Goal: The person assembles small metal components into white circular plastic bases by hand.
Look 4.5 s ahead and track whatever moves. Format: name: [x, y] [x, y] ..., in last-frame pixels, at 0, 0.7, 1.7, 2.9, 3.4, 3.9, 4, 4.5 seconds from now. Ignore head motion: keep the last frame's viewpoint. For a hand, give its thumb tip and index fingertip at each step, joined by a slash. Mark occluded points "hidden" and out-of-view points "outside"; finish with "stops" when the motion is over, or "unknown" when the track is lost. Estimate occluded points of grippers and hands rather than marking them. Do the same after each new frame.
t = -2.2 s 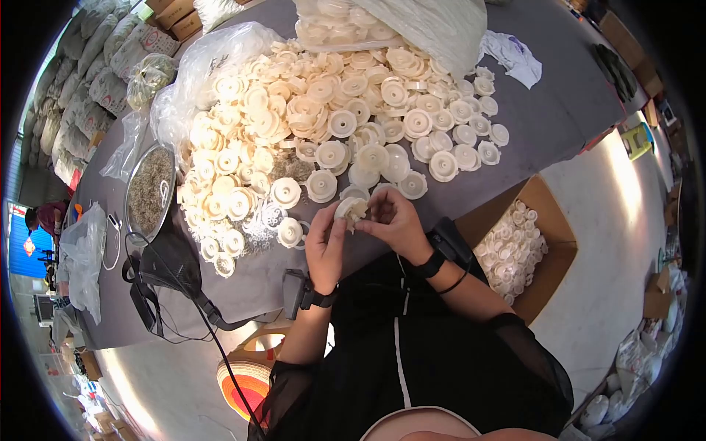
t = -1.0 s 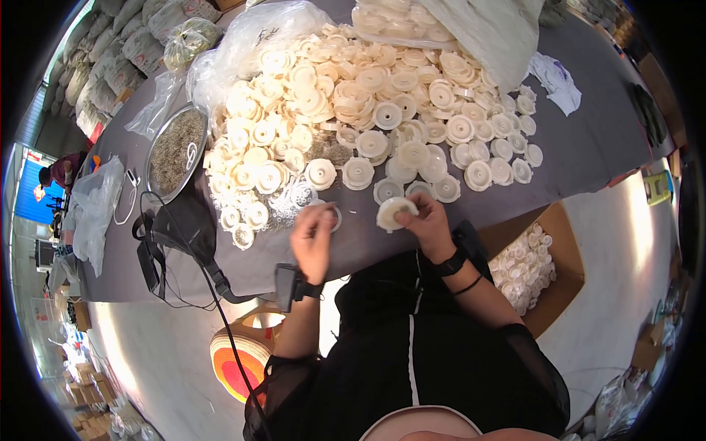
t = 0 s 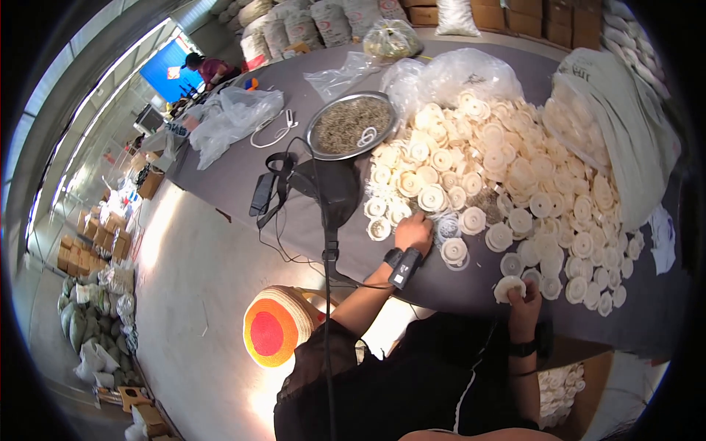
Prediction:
white circular plastic base: [509, 290] [503, 287] [486, 297] [496, 299] [483, 304] stops
left hand: [430, 229]/[429, 225] [429, 232]/[426, 225] [486, 287]/[490, 282] [487, 293]/[495, 287] [471, 304]/[484, 292] [473, 313]/[485, 295] stops
right hand: [511, 290]/[517, 284] [503, 289]/[511, 283] [491, 300]/[502, 294] [495, 303]/[504, 294] [486, 309]/[495, 302] stops

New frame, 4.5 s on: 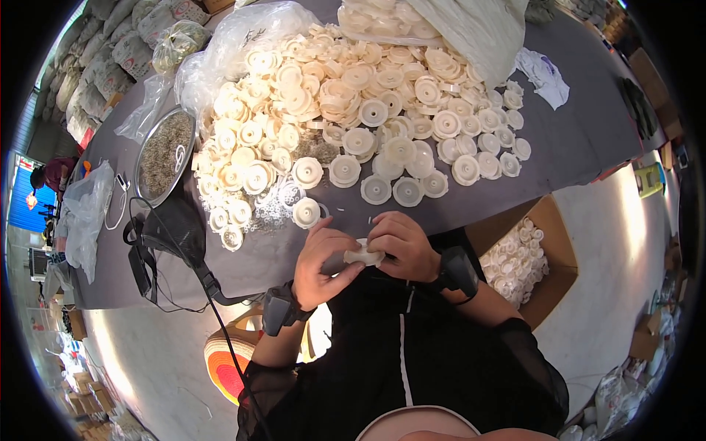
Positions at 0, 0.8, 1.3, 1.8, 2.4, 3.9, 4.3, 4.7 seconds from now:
left hand: [359, 267]/[356, 246] [288, 222]/[286, 214] [331, 191]/[320, 190] [295, 226]/[293, 216] [339, 232]/[339, 218] [355, 202]/[348, 194] [353, 194]/[352, 203] [344, 185]/[348, 208]
right hand: [373, 256]/[374, 246] [409, 154]/[396, 148] [366, 217]/[362, 212] [356, 228]/[350, 212] [358, 225]/[352, 214] [374, 192]/[371, 197] [381, 188]/[374, 188] [373, 200]/[371, 193]

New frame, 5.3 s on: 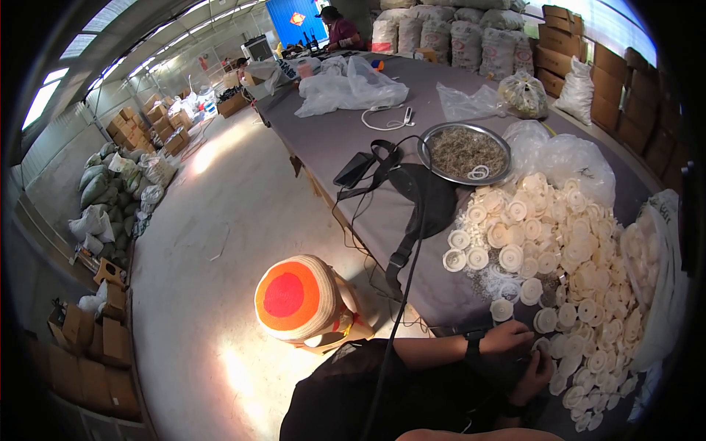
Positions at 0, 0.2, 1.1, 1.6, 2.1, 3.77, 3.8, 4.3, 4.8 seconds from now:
left hand: [533, 338]/[530, 342] [532, 329]/[514, 343] [527, 351]/[536, 339] [529, 335]/[531, 335] [535, 324]/[538, 316] [518, 368]/[524, 362] [516, 365]/[522, 359] stops

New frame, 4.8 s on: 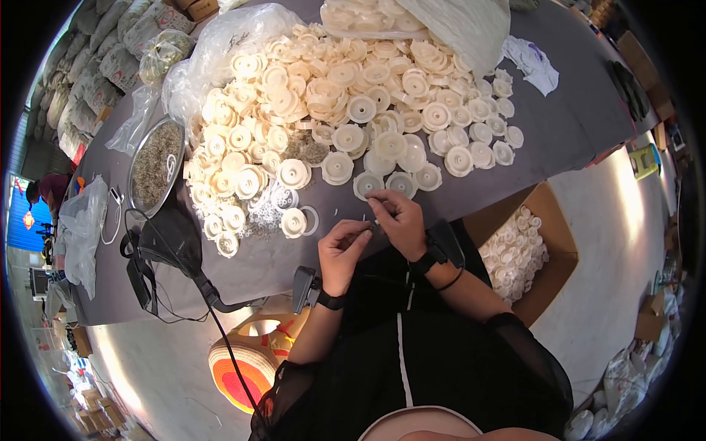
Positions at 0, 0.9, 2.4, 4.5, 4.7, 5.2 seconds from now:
white circular plastic base: [361, 108] [361, 108] [361, 108] hidden [368, 109] [370, 185]
small white plastic insert: [371, 226] [365, 222] [379, 204] [423, 185] [423, 180] [377, 193]
left hand: [366, 234]/[366, 224] [366, 231]/[365, 224] [313, 241]/[296, 199] [375, 105]/[380, 90] [365, 116]/[372, 100] [363, 192]/[358, 174]
right hand: [373, 203]/[370, 197] [363, 214]/[363, 205] [388, 204]/[375, 195] [434, 190]/[425, 177] [432, 185]/[422, 173] [382, 200]/[377, 188]

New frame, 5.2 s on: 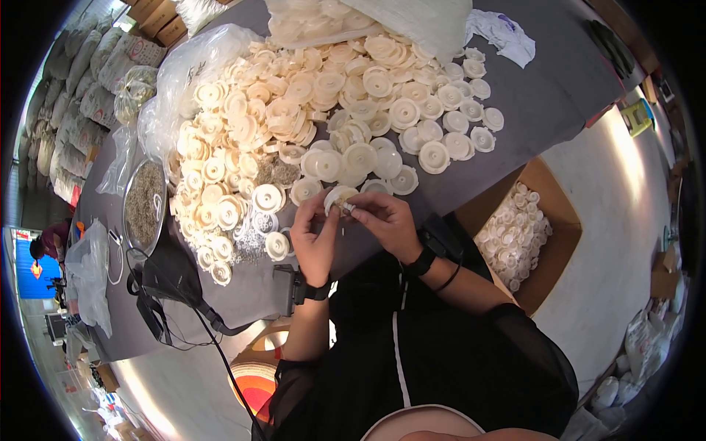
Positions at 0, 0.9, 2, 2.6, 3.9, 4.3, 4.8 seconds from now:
white circular plastic base: [340, 201] [342, 225] [380, 203] [370, 208] [349, 241] [330, 258] [338, 279]
left hand: [335, 209]/[327, 192] [339, 238]/[331, 219] [248, 251]/[246, 249] [253, 238]/[251, 235] [243, 243]/[240, 240] [308, 248]/[306, 242] [330, 264]/[332, 257]
right hand: [355, 215]/[348, 203] [351, 235]/[351, 210] [387, 200]/[375, 199] [379, 205]/[367, 203] [351, 241]/[350, 226] [345, 257]/[339, 246] [348, 274]/[343, 268]

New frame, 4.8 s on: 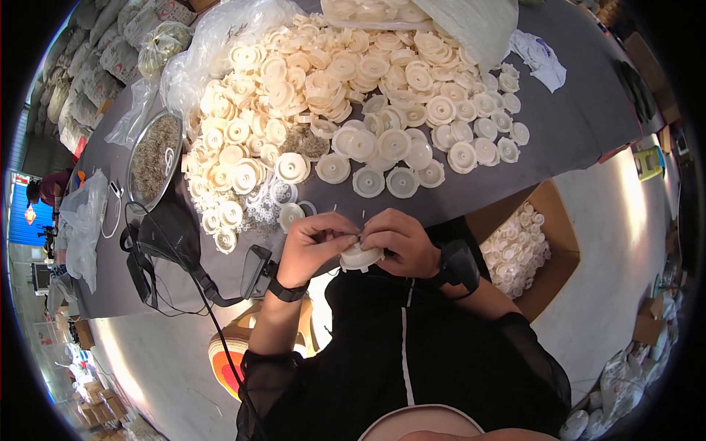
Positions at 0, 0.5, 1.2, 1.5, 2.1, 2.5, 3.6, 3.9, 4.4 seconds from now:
white circular plastic base: [361, 256] [362, 256] [364, 254] [364, 253] [311, 181] hidden hidden hidden hidden
left hand: [352, 241]/[355, 234] [351, 243]/[355, 236] [347, 253]/[357, 235] [357, 267]/[359, 242] [295, 198]/[297, 183] [304, 204]/[304, 194] [296, 180]/[293, 174] [306, 179]/[303, 170] [308, 172]/[310, 163]
right hand: [368, 254]/[367, 245] [369, 256]/[367, 245] [371, 253]/[373, 242] [374, 253]/[374, 242] [366, 237]/[366, 206] [358, 233]/[357, 223] [361, 233]/[360, 231] stops

